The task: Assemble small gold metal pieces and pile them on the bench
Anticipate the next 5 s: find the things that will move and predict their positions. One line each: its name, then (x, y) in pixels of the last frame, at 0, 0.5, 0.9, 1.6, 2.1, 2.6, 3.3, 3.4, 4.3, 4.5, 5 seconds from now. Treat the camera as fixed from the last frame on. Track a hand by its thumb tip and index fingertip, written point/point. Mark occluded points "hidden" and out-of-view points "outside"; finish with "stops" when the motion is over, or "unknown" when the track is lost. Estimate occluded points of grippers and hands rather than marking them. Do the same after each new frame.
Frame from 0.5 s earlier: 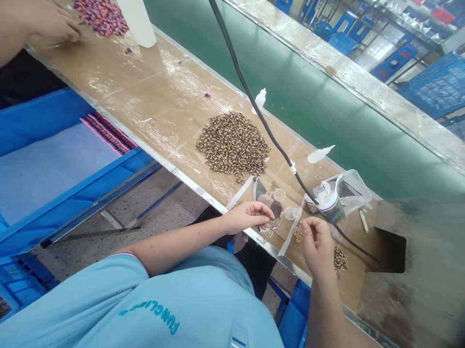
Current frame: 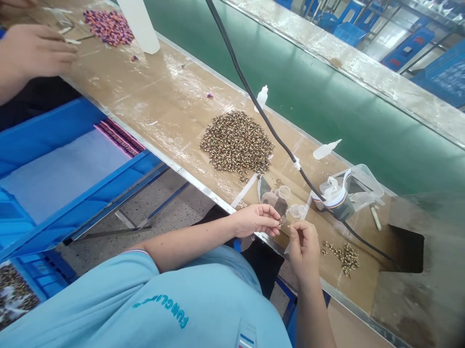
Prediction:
small gold metal bead: (280, 223) (280, 227) (279, 228) (281, 226) (280, 225) (280, 232) (281, 235) (286, 236) hidden hidden hidden
left hand: (283, 224)/(277, 220) (284, 226)/(278, 221) (283, 227)/(278, 223) (283, 227)/(276, 223) (283, 228)/(276, 224) (283, 233)/(277, 230) (283, 238)/(280, 232) (283, 239)/(281, 230) (282, 238)/(281, 234) stops
right hand: (293, 229)/(291, 230) (287, 228)/(285, 231) (286, 229)/(283, 231) (288, 233)/(284, 230) (282, 240)/(283, 226) (283, 239)/(282, 233) (285, 241)/(283, 238) (292, 243)/(289, 240) (310, 245)/(307, 244) (308, 244)/(305, 244) (308, 243)/(304, 242)

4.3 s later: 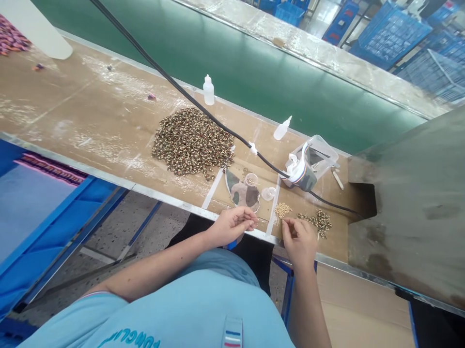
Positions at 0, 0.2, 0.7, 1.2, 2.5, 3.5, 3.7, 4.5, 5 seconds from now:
tiny gold pin: hidden hidden (280, 218) (273, 217) (257, 217) (257, 218) (258, 220) (273, 212) (275, 209)
left hand: (256, 224)/(255, 221) (256, 224)/(255, 221) (255, 224)/(255, 221) (258, 223)/(257, 219) (258, 217)/(256, 219) (255, 220)/(257, 220) (256, 219)/(258, 221) (215, 178)/(218, 180) (214, 178)/(219, 178)
right hand: (285, 222)/(283, 222) (283, 222)/(282, 222) (283, 220)/(280, 220) (275, 220)/(274, 221) (261, 220)/(258, 219) (259, 222)/(256, 222) (259, 222)/(257, 221) (274, 214)/(274, 215) (275, 211)/(275, 213)

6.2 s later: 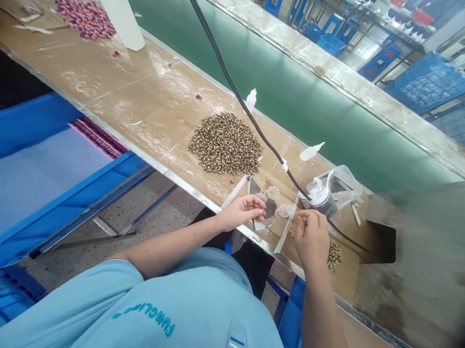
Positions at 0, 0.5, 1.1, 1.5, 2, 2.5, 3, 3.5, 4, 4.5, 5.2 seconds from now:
small gold metal bead: (265, 213) (265, 212) (266, 211) (268, 214) (268, 224) (267, 223) (267, 224) (267, 222) (268, 229) (267, 232) hidden
tiny gold pin: (296, 214) (290, 211) (291, 211) (296, 215) (271, 223) (269, 222) (269, 223) hidden hidden hidden hidden
left hand: (268, 212)/(264, 209) (268, 213)/(263, 211) (268, 213)/(264, 211) (270, 215)/(265, 212) (270, 221)/(265, 218) (270, 222)/(265, 218) (270, 223)/(264, 219) (271, 224)/(264, 219) (268, 232)/(263, 229) (266, 234)/(264, 231) (266, 237)/(268, 234)
right hand: (299, 216)/(296, 216) (296, 212)/(294, 212) (295, 212)/(294, 213) (299, 216)/(296, 216) (275, 224)/(272, 226) (273, 224)/(270, 226) (274, 227)/(269, 225) (270, 236)/(268, 223) (271, 235)/(270, 231) (272, 235)/(269, 234) (314, 249)/(312, 249)

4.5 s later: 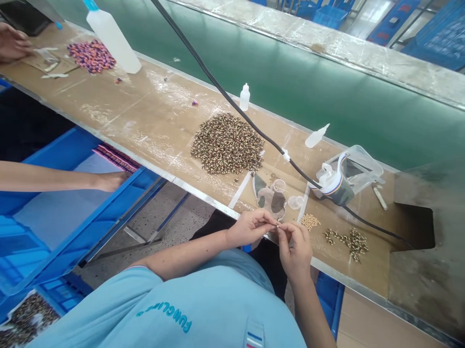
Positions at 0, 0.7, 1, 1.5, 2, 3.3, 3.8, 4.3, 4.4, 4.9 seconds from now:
small gold metal bead: hidden hidden hidden hidden hidden (237, 180) (241, 182) (246, 183) (243, 182) (263, 205)
left hand: (276, 228)/(273, 226) (277, 231)/(278, 228) (259, 212)/(262, 213) (236, 182)/(237, 185) stops
right hand: (282, 229)/(280, 228) (332, 240)/(330, 240) (331, 240)/(332, 237) (332, 240)/(333, 239) (323, 243)/(321, 241) (319, 240)/(314, 239) (317, 237)/(311, 235) (321, 239)/(314, 238) (322, 239)/(315, 239) (313, 234)/(309, 237)

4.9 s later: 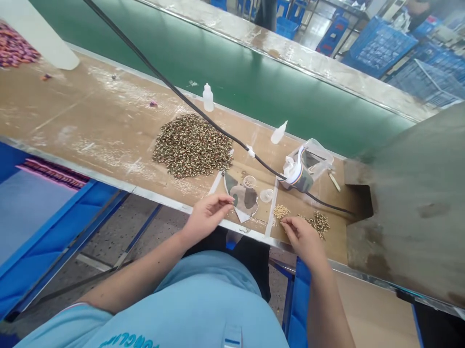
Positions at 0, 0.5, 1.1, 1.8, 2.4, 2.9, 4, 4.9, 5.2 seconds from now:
small gold metal bead: (232, 202) (264, 222) (256, 218) (254, 218) (254, 217) (252, 216) (247, 210) (250, 210) (253, 212)
tiny gold pin: (281, 221) (275, 222) (258, 219) (256, 219) (256, 219) (262, 215) (269, 194) (275, 194) (277, 202)
left hand: (233, 207)/(232, 204) (269, 226)/(265, 224) (257, 219)/(258, 221) (252, 218)/(255, 221) (252, 218)/(256, 221) (255, 216)/(252, 213) (251, 209)/(247, 208) (251, 210)/(247, 208) (257, 215)/(248, 208)
right hand: (283, 222)/(281, 226) (279, 224)/(277, 227) (261, 223)/(258, 221) (259, 224)/(255, 220) (259, 222)/(254, 222) (264, 218)/(262, 219) (272, 194)/(273, 198) (279, 193)/(278, 197) (282, 204)/(277, 205)

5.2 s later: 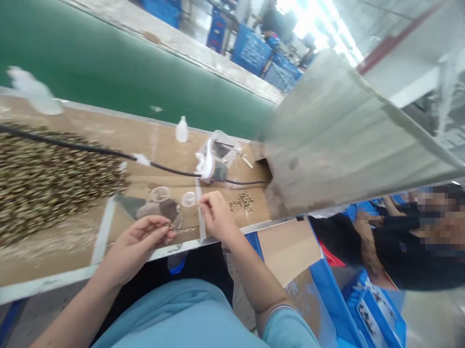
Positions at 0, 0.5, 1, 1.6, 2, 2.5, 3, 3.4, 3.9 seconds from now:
small gold metal bead: (171, 226) (177, 227) (177, 227) (175, 227) (180, 232) (182, 234) (182, 234) (184, 233) (184, 231)
tiny gold pin: (198, 203) (208, 212) (209, 212) (208, 214) (201, 219) (189, 229) stops
left hand: (175, 229)/(167, 224) (185, 233)/(172, 224) (181, 236)/(170, 225) (183, 233)/(172, 224) (180, 230)/(178, 226) stops
right hand: (203, 203)/(199, 206) (210, 214)/(208, 215) (210, 215)/(209, 217) (212, 215)/(209, 218) (204, 220)/(203, 222) (194, 228)/(192, 231) (192, 228)/(190, 232) (190, 230)/(189, 234) (196, 230)/(188, 227)

